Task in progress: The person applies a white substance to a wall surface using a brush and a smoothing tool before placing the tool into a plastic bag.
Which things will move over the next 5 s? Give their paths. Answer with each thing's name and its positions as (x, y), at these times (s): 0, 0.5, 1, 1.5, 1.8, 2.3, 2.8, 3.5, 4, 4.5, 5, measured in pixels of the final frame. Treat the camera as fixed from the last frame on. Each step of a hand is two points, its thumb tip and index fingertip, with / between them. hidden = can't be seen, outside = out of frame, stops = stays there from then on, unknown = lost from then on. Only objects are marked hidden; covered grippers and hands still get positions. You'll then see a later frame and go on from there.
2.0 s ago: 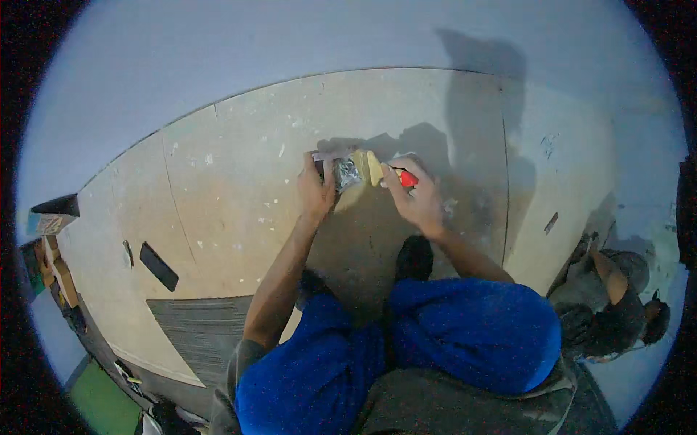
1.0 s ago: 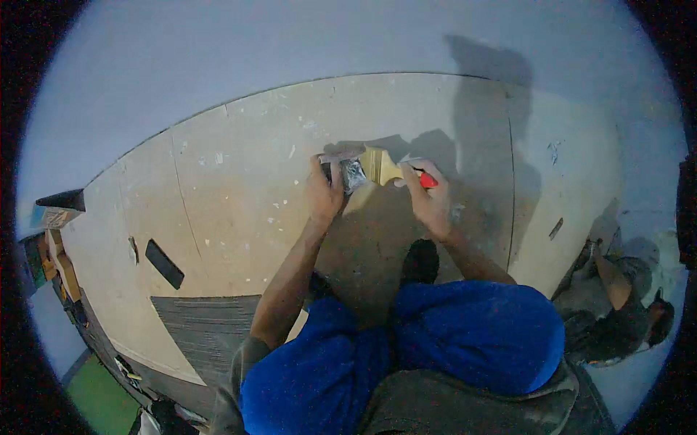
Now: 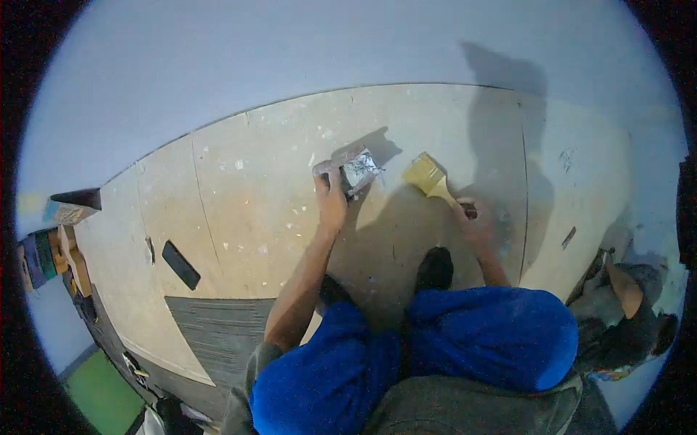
paintbrush with yellow bristles and red-tipped handle: (436, 185) (411, 182) stops
folded sandpaper with pale scraps: (353, 171) (360, 177) (366, 179) (371, 185) (373, 187) (375, 184) (374, 183) (375, 191) (377, 192) (380, 192) (389, 189)
left hand: (335, 166)/(335, 164) (341, 173)/(343, 170) (353, 186)/(354, 179) (363, 202)/(354, 189) (360, 196)/(356, 191) (366, 192)/(361, 185) (371, 195)/(367, 185) (386, 204)/(375, 188) (385, 203)/(381, 189) (378, 199)/(376, 183) (354, 170)/(352, 172)
right hand: (457, 207)/(461, 203) (385, 208)/(383, 197) (375, 195)/(381, 185) (376, 198)/(386, 186) (379, 198)/(386, 184) (382, 197)/(384, 185) (381, 202)/(388, 181) (380, 213)/(389, 180) (386, 210)/(393, 180) (389, 208)/(394, 178) (394, 208)/(400, 178)

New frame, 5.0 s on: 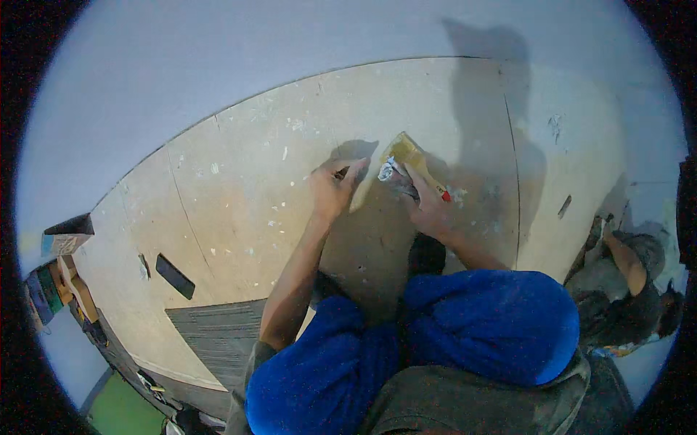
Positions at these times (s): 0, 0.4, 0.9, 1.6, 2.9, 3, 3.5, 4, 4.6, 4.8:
folded sandpaper with pale scraps: (396, 177) (396, 176) (398, 173) (415, 183) (401, 176) (394, 179) (399, 181) (410, 162) (387, 175) (382, 177)
left hand: (359, 161)/(357, 162) (349, 166)/(342, 149) (307, 215)/(298, 186) (349, 198)/(353, 158) (397, 193)/(400, 163) (396, 195)/(398, 166) (405, 202)/(397, 171) (365, 192)/(366, 149) (396, 191)/(391, 174) (390, 188)/(384, 173)
right hand: (403, 196)/(408, 164) (402, 197)/(408, 166) (400, 194)/(406, 161) (425, 210)/(418, 168) (415, 196)/(410, 158) (414, 196)/(410, 159) (419, 197)/(412, 165) (419, 181)/(420, 148) (395, 196)/(402, 160) (395, 206)/(401, 163)

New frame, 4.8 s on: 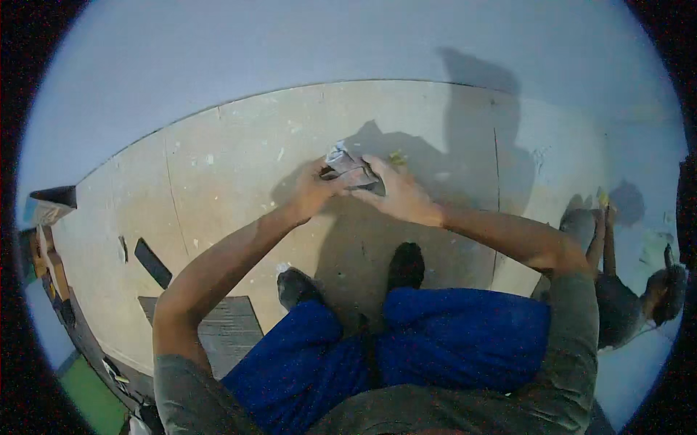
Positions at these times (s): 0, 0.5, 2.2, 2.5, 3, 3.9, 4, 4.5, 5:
paintbrush with yellow bristles and red-tipped handle: (397, 161) (397, 161) (537, 107) (519, 92) (466, 81) (512, 125) (534, 126) (505, 108) (510, 94)
folded sandpaper with pale scraps: (350, 167) (339, 172) (330, 177) stops
left hand: (355, 177)/(353, 166) (345, 180)/(343, 176) (339, 187)/(339, 178) (340, 186)/(339, 179) (337, 190)/(334, 184) (342, 189)/(338, 184) (340, 191)/(335, 187) (345, 188)/(341, 186) (342, 192)/(339, 193)
right hand: (359, 192)/(367, 158) (424, 204)/(444, 185) (534, 116)/(537, 112) (520, 100)/(521, 100) (449, 105)/(451, 93) (515, 138)/(515, 133) (535, 138)/(536, 133) (512, 119)/(513, 120) (517, 110)/(517, 108)

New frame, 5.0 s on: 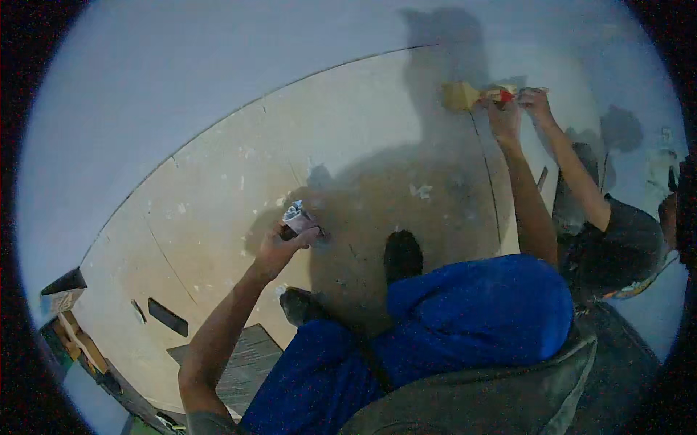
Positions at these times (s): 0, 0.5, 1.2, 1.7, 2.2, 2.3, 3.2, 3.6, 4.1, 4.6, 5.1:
paintbrush with yellow bristles and red-tipped handle: (473, 97) (522, 88) (459, 82) (463, 53) (467, 65) (498, 65) (526, 104) (454, 114) (437, 145) (465, 135) (442, 128)
folded sandpaper with pale scraps: (302, 221) (308, 217) (303, 222) (297, 222) (295, 226) (290, 223) (292, 222) (291, 222) (287, 223) (291, 218) (295, 211)
left hand: (314, 233)/(313, 229) (316, 232)/(313, 226) (317, 234)/(311, 228) (309, 233)/(308, 231) (304, 232)/(302, 221) (302, 231)/(300, 219) (301, 228)/(298, 216) (299, 229)/(295, 217) (296, 231)/(293, 219) (303, 227)/(301, 212) (307, 222)/(304, 212)
right hand: (488, 95)/(488, 91) (521, 89)/(525, 88) (476, 81)/(474, 76) (477, 45)/(478, 50) (486, 55)/(487, 58) (497, 59)/(497, 61) (532, 110)/(532, 103) (462, 122)/(463, 116) (437, 152)/(441, 147) (448, 141)/(454, 138) (440, 138)/(443, 132)

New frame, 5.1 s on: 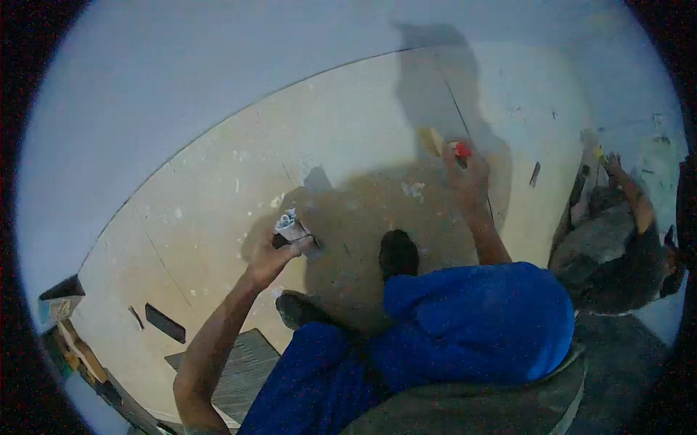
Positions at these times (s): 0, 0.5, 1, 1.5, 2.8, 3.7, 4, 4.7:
paintbrush with yellow bristles and red-tipped handle: (442, 145) (389, 157) (375, 156) (369, 150) (354, 101) (366, 91) (344, 145) (436, 206)
left hand: (307, 243)/(304, 232) (307, 241)/(304, 236) (304, 243)/(300, 235) (303, 243)/(301, 231) (304, 245)/(303, 231) (306, 244)/(305, 236) (304, 247)/(303, 233) (293, 244)/(292, 235)
right hand: (441, 155)/(443, 149) (395, 165)/(396, 155) (390, 160)/(391, 150) (393, 150)/(395, 136) (362, 109)/(355, 100) (371, 112)/(361, 99) (361, 155)/(354, 146) (460, 195)/(464, 191)

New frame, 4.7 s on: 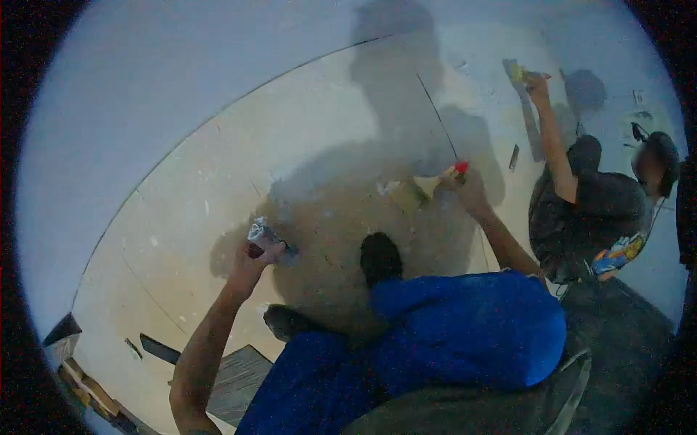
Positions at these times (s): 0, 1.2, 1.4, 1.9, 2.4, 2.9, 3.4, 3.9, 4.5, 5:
paintbrush with yellow bristles and red-tipped handle: (425, 187) (330, 215) (369, 133) (303, 166) (466, 60) (316, 182) (406, 110) (341, 155) (348, 140) (281, 95)
folded sandpaper with pale scraps: (269, 240) (233, 233) (220, 231) (240, 233) (230, 247) (232, 235) (216, 249) (246, 247) (257, 231) (261, 237)
left hand: (281, 248)/(279, 238) (235, 236)/(232, 228) (221, 235)/(219, 223) (237, 240)/(233, 226) (228, 254)/(225, 242) (231, 241)/(224, 227) (215, 252)/(211, 240) (242, 249)/(242, 242) (254, 232)/(256, 223) (260, 237)/(260, 232)
right hand: (448, 173)/(451, 169) (349, 208)/(346, 199) (391, 125)/(392, 117) (325, 146)/(327, 132) (465, 60)/(465, 56) (325, 177)/(321, 172) (412, 119)/(416, 113) (352, 158)/(353, 145) (361, 137)/(360, 129) (309, 99)/(302, 96)

